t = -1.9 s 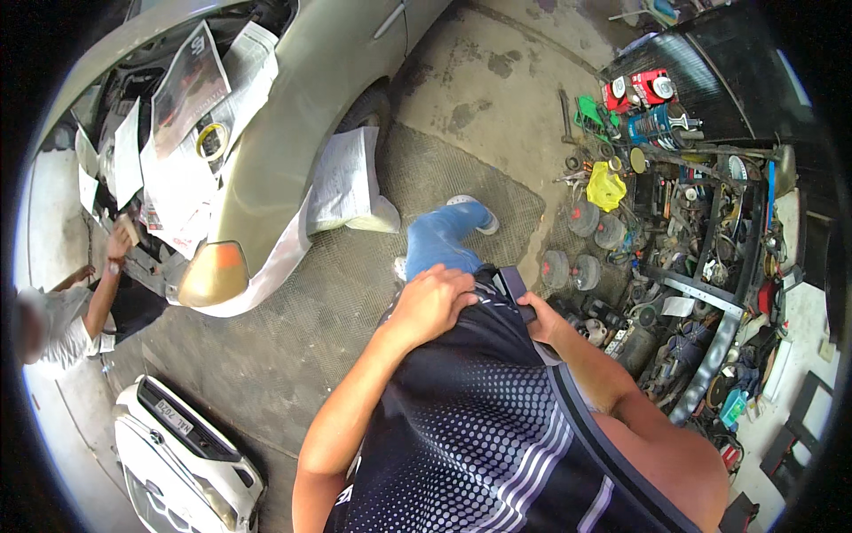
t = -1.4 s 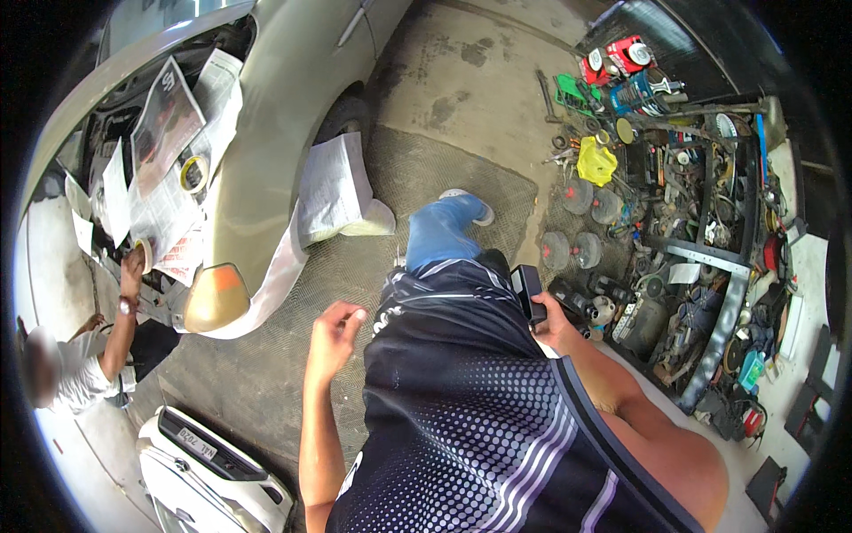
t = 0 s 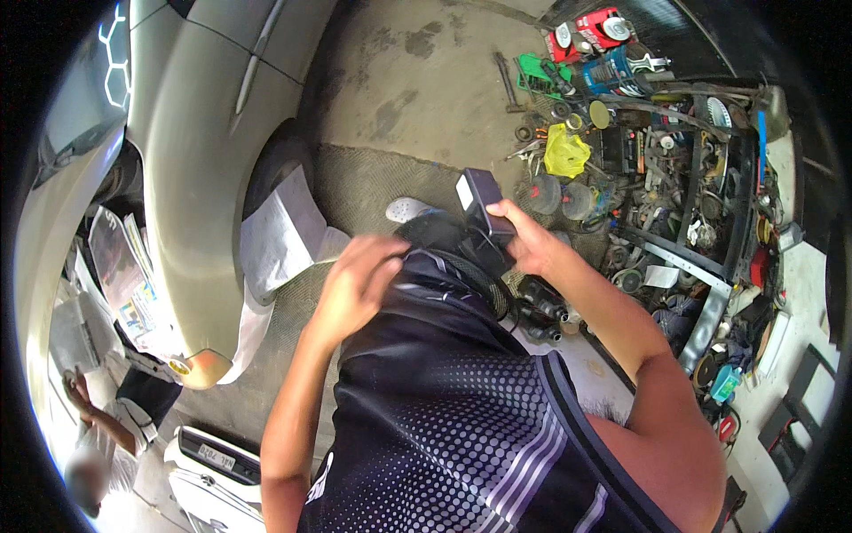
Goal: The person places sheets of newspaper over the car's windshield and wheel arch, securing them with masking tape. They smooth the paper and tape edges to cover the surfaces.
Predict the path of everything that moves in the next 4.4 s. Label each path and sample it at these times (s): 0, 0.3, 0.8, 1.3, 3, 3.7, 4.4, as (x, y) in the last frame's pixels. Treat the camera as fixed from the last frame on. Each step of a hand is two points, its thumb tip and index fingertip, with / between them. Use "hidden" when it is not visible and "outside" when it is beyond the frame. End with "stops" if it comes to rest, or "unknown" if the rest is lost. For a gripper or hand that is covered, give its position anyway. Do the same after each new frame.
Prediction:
dark rectangular power bank: (485, 204) (496, 191) (496, 233) (493, 267) (480, 271) hidden hidden
left hand: (400, 266)/(403, 250) (414, 264)/(414, 251) (412, 261)/(414, 248) (425, 228)/(423, 224) (442, 249)/(447, 242) (460, 261)/(479, 259) (473, 268)/(489, 261)
right hand: (490, 206)/(470, 221) (508, 194)/(475, 206) (511, 243)/(479, 253) (502, 281)/(493, 270) (497, 275)/(493, 259) (497, 273)/(494, 263) (488, 274)/(506, 256)

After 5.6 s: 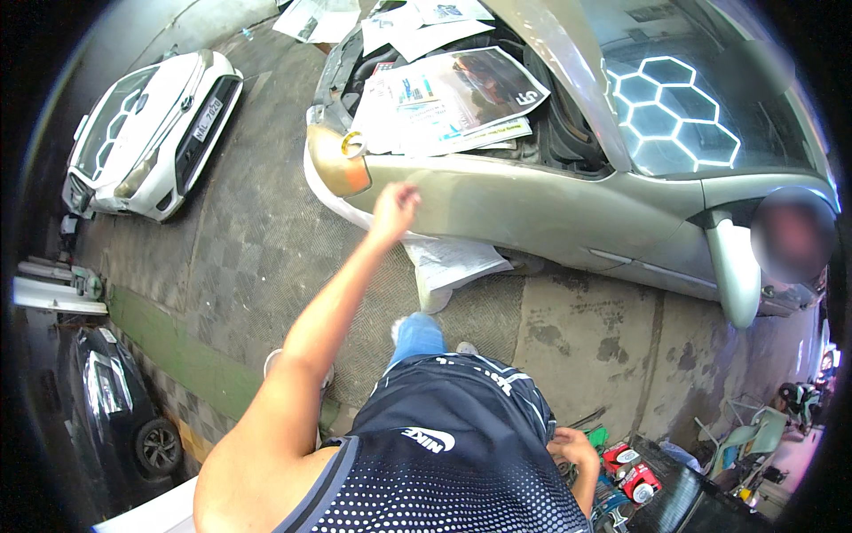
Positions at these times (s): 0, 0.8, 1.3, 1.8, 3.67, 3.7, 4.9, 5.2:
roll of masking tape: (353, 144) hidden hidden (371, 158) hidden hidden (363, 159) (351, 175)
newspaper sheet with STAR masthead and world page: (459, 96) (459, 96) (461, 90) (425, 93) (427, 95) (430, 90) (351, 150) (347, 158)
left hand: (413, 199)/(412, 189) (289, 179)/(286, 173) (349, 205)/(350, 198) (408, 125)/(394, 136) (307, 57)/(313, 59) (307, 52)/(313, 54) (379, 191)/(385, 176) (368, 209)/(373, 193)
right hand: (548, 444)/(551, 433) (427, 169)/(427, 156) (446, 111)/(457, 117) (430, 41)/(436, 54) (536, 95)/(540, 99) (539, 91)/(542, 95) (498, 131)/(532, 138) (499, 132)/(540, 139)

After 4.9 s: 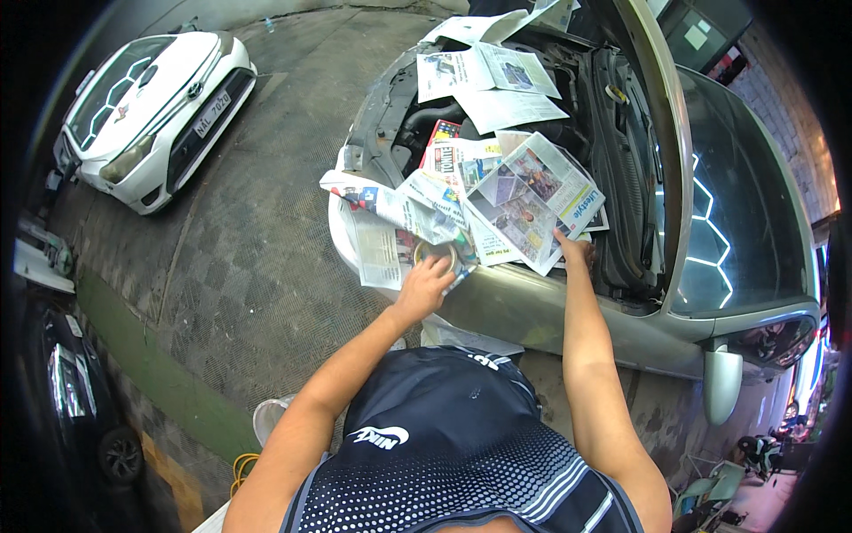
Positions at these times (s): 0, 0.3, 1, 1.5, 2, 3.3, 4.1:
roll of masking tape: (434, 256) (421, 276) (369, 251) (364, 264) (356, 270) hidden hidden
newspaper sheet with STAR masthead and world page: (402, 224) (397, 233) (399, 237) (400, 247) (402, 264) (295, 202) (174, 297)
folded Lifestyle newspaper section: (535, 203) (536, 202) (541, 195) (528, 118) (528, 165) (541, 169) (541, 169)
text-filled newspaper sheet: hidden hidden hidden hidden hidden (424, 270) (503, 206)
left hand: (438, 289)/(449, 276) (427, 309)/(437, 296) (390, 284)/(391, 266) (383, 296)/(383, 281) (379, 302)/(378, 283) (241, 106)/(245, 114) (98, 296)/(103, 291)
right hand: (551, 232)/(577, 241) (551, 233)/(586, 246) (549, 216)/(555, 211) (548, 133)/(552, 127) (541, 183)/(546, 183) (463, 254)/(466, 252) (595, 218)/(593, 221)

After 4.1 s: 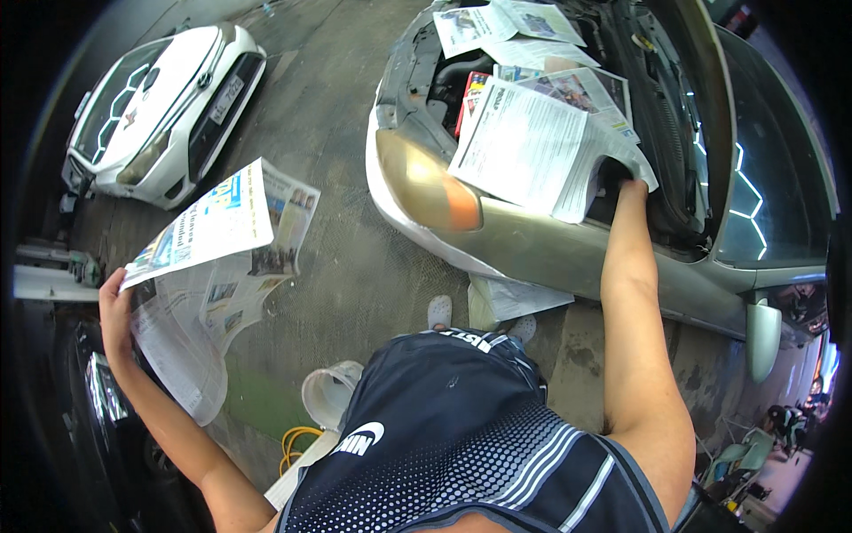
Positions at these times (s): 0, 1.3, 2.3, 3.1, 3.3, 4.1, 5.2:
roll of masking tape: hidden hidden (739, 378) (769, 216) (741, 286) (721, 297) (738, 358)
newspaper sheet with STAR masthead and world page: (213, 266) (474, 354) (705, 425) (764, 331) (758, 325) (757, 335) (761, 323)
text-filled newspaper sheet: (546, 149) (553, 290) stops
left hand: (129, 279)/(134, 274) (533, 381)/(532, 372) (718, 407)/(723, 403) (769, 247)/(776, 235) (741, 308)/(754, 294) (732, 315)/(726, 304) (729, 374)/(744, 366)
right hand: (639, 159)/(637, 162) (490, 409)/(511, 350) (717, 459)/(725, 450) (820, 282)/(820, 283) (817, 276)/(818, 276) (793, 297)/(803, 292) (780, 312)/(791, 286)

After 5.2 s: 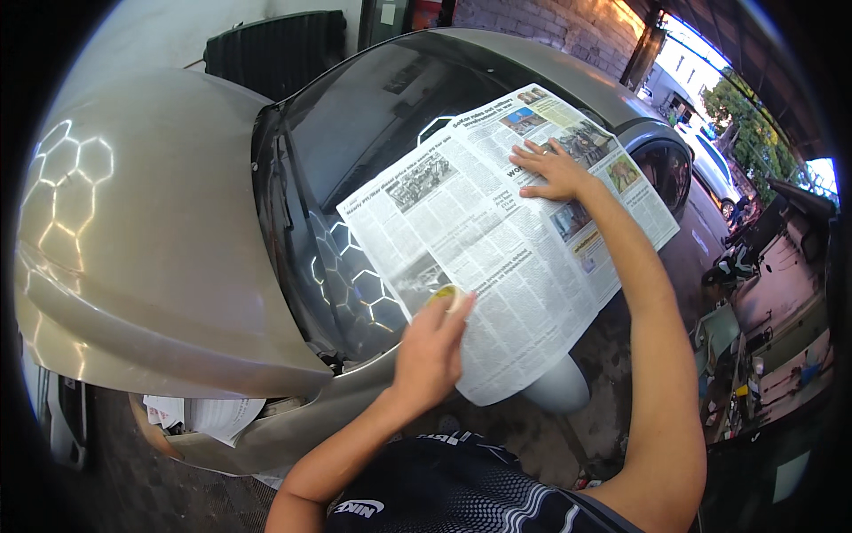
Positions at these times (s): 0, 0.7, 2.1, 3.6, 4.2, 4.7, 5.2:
roll of masking tape: (446, 300) (430, 269) (462, 221) (359, 342) (356, 320) (367, 258) (365, 256)
newspaper sheet with STAR masthead and world page: (513, 233) (485, 285) (475, 300) (466, 272) stops
left hand: (463, 329)/(469, 296) (440, 295)/(439, 277) (462, 260)/(430, 216) (376, 332)/(378, 329) (378, 292)/(385, 304) (384, 226)/(392, 243) (382, 223)/(387, 239)
right hand: (522, 194)/(511, 159) (465, 259)/(449, 234) (478, 186)/(473, 190) (498, 175)/(501, 175) (475, 149)/(483, 147) (457, 120)/(460, 119) (459, 120)/(463, 119)

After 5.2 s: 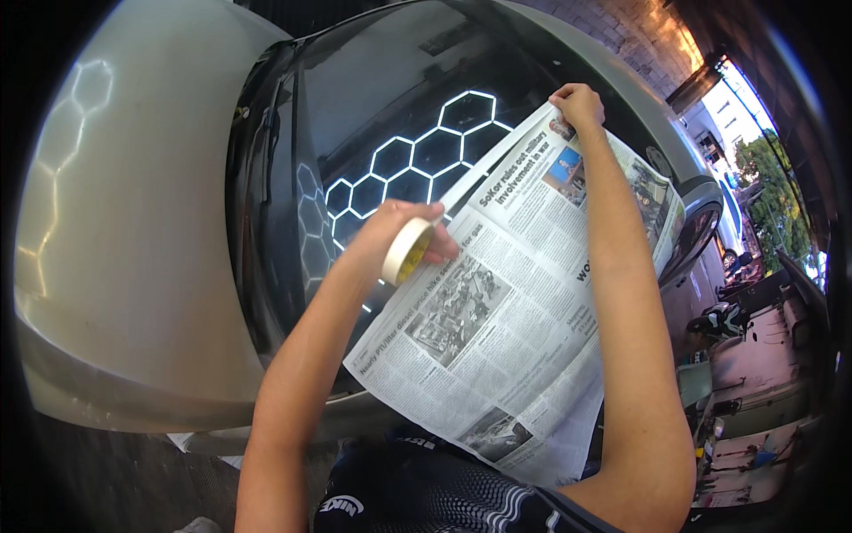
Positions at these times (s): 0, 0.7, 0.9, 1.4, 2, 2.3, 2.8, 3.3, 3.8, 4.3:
roll of masking tape: (407, 252) (410, 219) (419, 190) (419, 217) (418, 236) (430, 240) (404, 230) (413, 228) (366, 270) (320, 372)
left hand: (444, 210)/(447, 235) (450, 168)/(458, 199) (465, 134)/(475, 166) (464, 172)/(466, 198) (451, 203)/(450, 226) (447, 239)/(449, 238) (436, 213)/(430, 232) (444, 196)/(435, 219) (354, 251)/(365, 257) (337, 345)/(333, 355)
right hand: (551, 99)/(555, 99) (553, 98)/(557, 100) (555, 94)/(559, 98) (564, 98)/(566, 100) (565, 99)/(578, 98) (560, 99)/(577, 97) (506, 147)/(509, 136) (440, 240)/(433, 206) (443, 233)/(433, 199) (440, 272)/(437, 235)

